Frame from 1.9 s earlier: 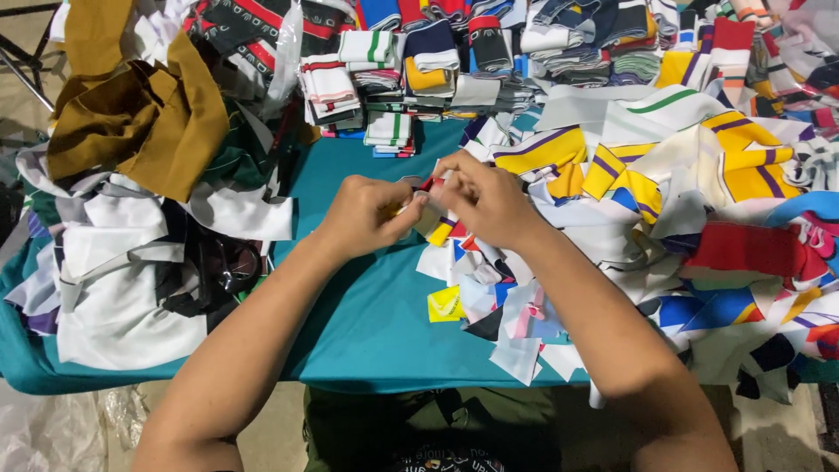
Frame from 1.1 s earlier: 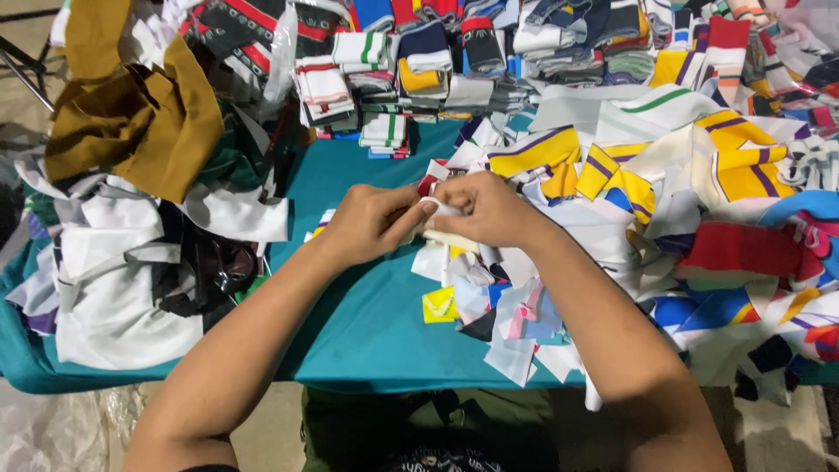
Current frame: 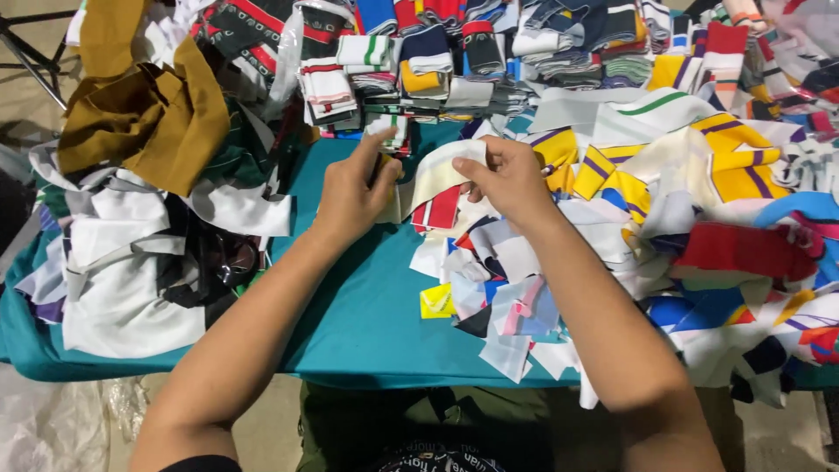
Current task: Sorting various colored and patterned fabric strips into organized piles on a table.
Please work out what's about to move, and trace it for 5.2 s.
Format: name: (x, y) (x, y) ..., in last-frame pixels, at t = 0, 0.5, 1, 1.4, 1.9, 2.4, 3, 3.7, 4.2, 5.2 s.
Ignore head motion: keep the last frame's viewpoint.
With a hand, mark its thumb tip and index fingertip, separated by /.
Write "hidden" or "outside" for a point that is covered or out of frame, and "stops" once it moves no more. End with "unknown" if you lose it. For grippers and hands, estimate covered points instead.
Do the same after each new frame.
yellow and white fabric strip with purple stripe: (430, 180) (416, 233) (391, 235) (391, 236) (399, 240) (393, 243) (392, 244) (392, 238) (406, 242) (500, 175)
left hand: (393, 162)/(396, 132) (433, 199)/(463, 166) (407, 180)/(431, 180) (419, 183)/(432, 185) (425, 187)/(432, 197) (431, 185)/(430, 203) (429, 184)/(426, 205) (426, 180)/(426, 197) (452, 200)/(450, 211) (379, 207)/(358, 220)
right hand: (460, 165)/(460, 159) (446, 180)/(441, 172) (447, 180)/(440, 167) (452, 169)/(446, 159) (445, 174)/(436, 171) (447, 180)/(436, 176) (434, 182)/(431, 173) (448, 166)/(447, 162) (485, 155)/(494, 161) (672, 111)/(672, 103)

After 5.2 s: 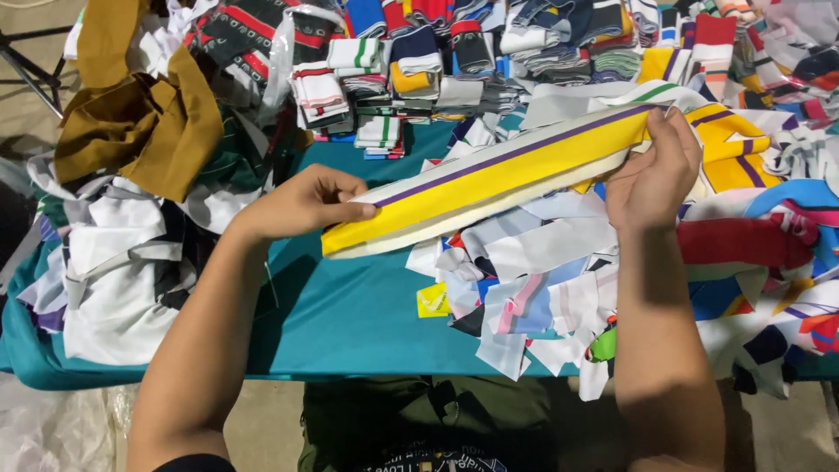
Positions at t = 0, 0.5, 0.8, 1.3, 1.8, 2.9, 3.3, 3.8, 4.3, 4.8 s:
yellow and white fabric strip with purple stripe: (492, 177) (498, 166) (495, 166) (503, 164) (495, 156) (471, 145) (380, 185) (374, 195) (368, 197) (363, 191)
left hand: (373, 213)/(353, 226) (368, 217)/(372, 207) (366, 207)/(373, 202) (371, 216)/(373, 201) (360, 195)/(357, 180) (332, 159)/(333, 153) (352, 162)/(356, 155) (368, 177)/(374, 174) (364, 172)/(374, 172) (357, 171)/(366, 165)
right hand: (660, 107)/(661, 99) (670, 107)/(658, 97) (661, 107)/(649, 102) (669, 104)/(654, 105) (647, 103)/(639, 109) (614, 88)/(617, 77) (421, 149)/(417, 136) (383, 178)/(383, 172) (373, 191)/(369, 181) (378, 203)/(366, 188)

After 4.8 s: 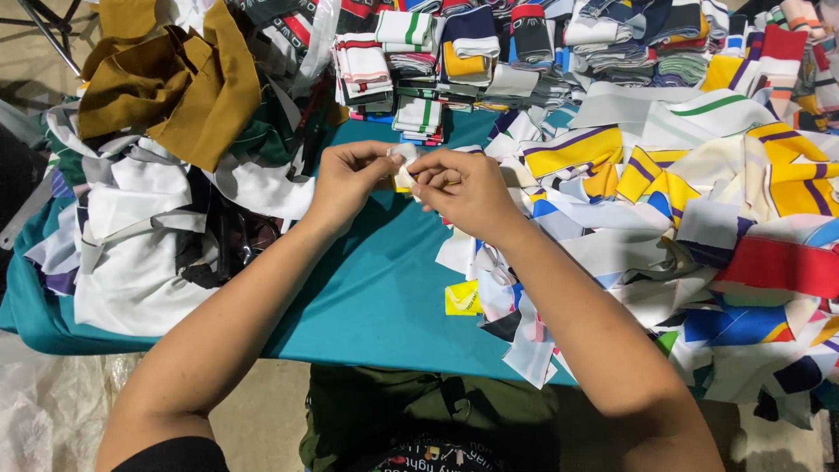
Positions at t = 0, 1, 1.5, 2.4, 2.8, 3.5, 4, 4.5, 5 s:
yellow and white fabric strip with purple stripe: (404, 176) (429, 177) (428, 158) (439, 153) (445, 155) (476, 176) (439, 203) (443, 196) (446, 152)
left hand: (399, 154)/(407, 149) (400, 168)/(421, 152) (369, 143)/(378, 126) (387, 154)/(402, 135) (390, 169)/(407, 149) (437, 220)/(464, 207) (441, 174)/(453, 191) (428, 209)/(438, 205) (422, 167)/(431, 162)
right hand: (420, 191)/(409, 173) (434, 185)/(416, 134) (439, 169)/(438, 155) (491, 145)/(477, 136) (496, 151)/(481, 139) (509, 123)/(508, 113) (456, 174)/(448, 173) (464, 197)/(446, 186) (480, 149)/(473, 150)

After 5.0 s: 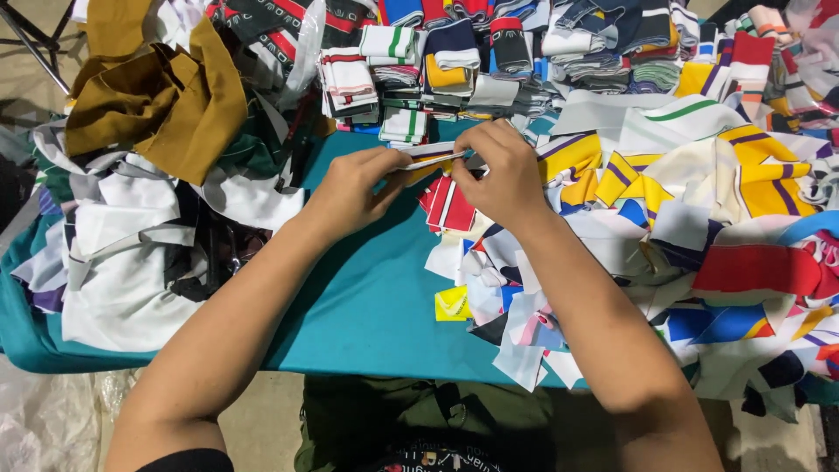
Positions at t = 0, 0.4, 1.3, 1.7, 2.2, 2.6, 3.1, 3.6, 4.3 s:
yellow and white fabric strip with purple stripe: (429, 160) (426, 167) (426, 170) (423, 179) (433, 167) (436, 176) (430, 177) (424, 162) (421, 169)
left hand: (405, 175)/(414, 170) (409, 181)/(411, 140) (414, 188)/(424, 163) (414, 183)/(419, 179) (415, 180)/(431, 161) (418, 188)/(435, 176) (417, 183)/(424, 171) (419, 176)/(427, 161) (409, 174)/(422, 159)
right hand: (462, 156)/(454, 157) (457, 164)/(454, 162) (453, 169)/(428, 142) (451, 167)/(433, 166) (462, 162)/(446, 162) (454, 178)/(430, 166) (455, 172)/(440, 158) (422, 188)/(432, 183) (442, 180)/(432, 175)

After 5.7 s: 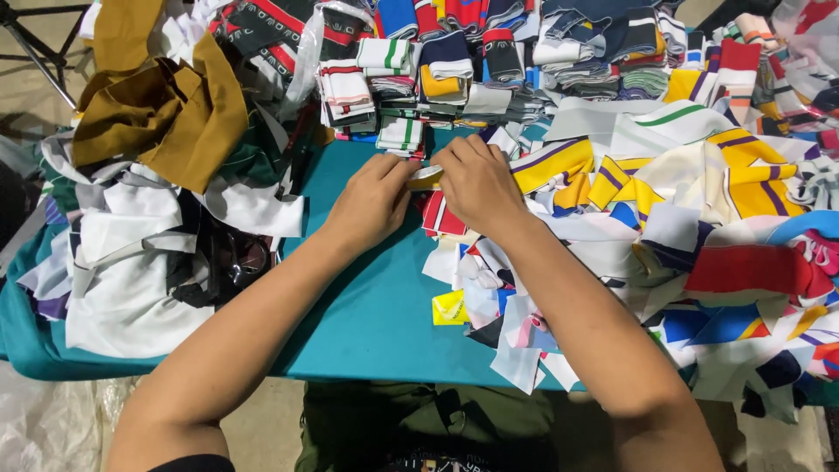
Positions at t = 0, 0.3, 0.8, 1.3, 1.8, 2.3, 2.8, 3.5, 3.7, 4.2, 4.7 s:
yellow and white fabric strip with purple stripe: (425, 177) (424, 177) (430, 189) (418, 202) (414, 195) (409, 196) (414, 186) (414, 186) (415, 182) (418, 193) (411, 170)
left hand: (405, 185)/(417, 169) (410, 196)/(426, 160) (422, 185)/(432, 202) (413, 172)/(419, 197) (410, 182)/(423, 200) (408, 170)/(418, 193) (411, 191)/(414, 170) (409, 191)/(409, 182) (416, 192)/(412, 186) (419, 193)/(423, 189) (405, 165)/(403, 170)
right hand: (445, 170)/(435, 164) (445, 158)/(435, 156) (437, 163)/(429, 156) (410, 195)/(407, 181) (414, 192)/(414, 183) (414, 202)/(411, 200) (428, 190)/(417, 163) (427, 193)/(417, 175) (428, 186)/(419, 172) (427, 188)/(420, 165) (425, 178)/(419, 170)

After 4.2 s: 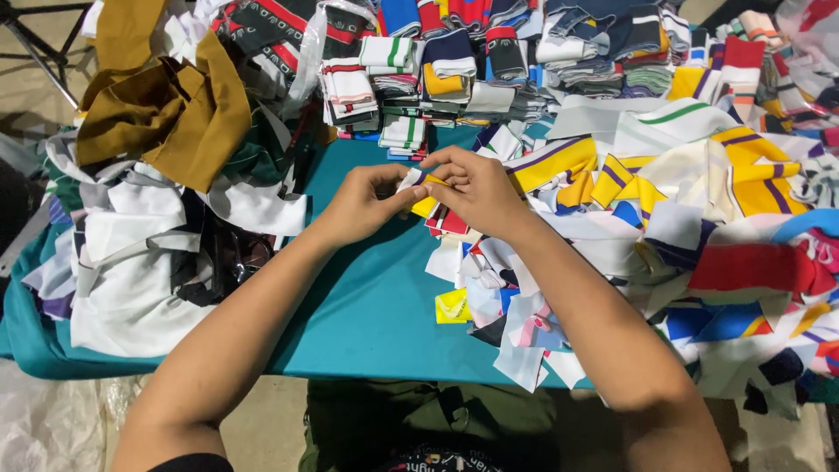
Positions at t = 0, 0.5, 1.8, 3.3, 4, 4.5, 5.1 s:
yellow and white fabric strip with purple stripe: (421, 191) (413, 168) (396, 122) (408, 121) stops
red fabric strip with white stripes: (447, 222) (447, 222) (447, 222) (469, 187) (446, 217) (444, 215) (454, 198)
left hand: (422, 191)/(426, 187) (408, 163)/(406, 169) (386, 161)/(384, 141) (461, 220)/(453, 220) (453, 160)/(437, 208) (450, 176)/(451, 188) (458, 184)/(460, 187)
right hand: (430, 187)/(423, 163) (427, 177)/(422, 169) (423, 116)/(418, 118) (490, 145)/(477, 157) (474, 191)/(461, 165) (467, 186)/(462, 139) (488, 161)/(483, 154)

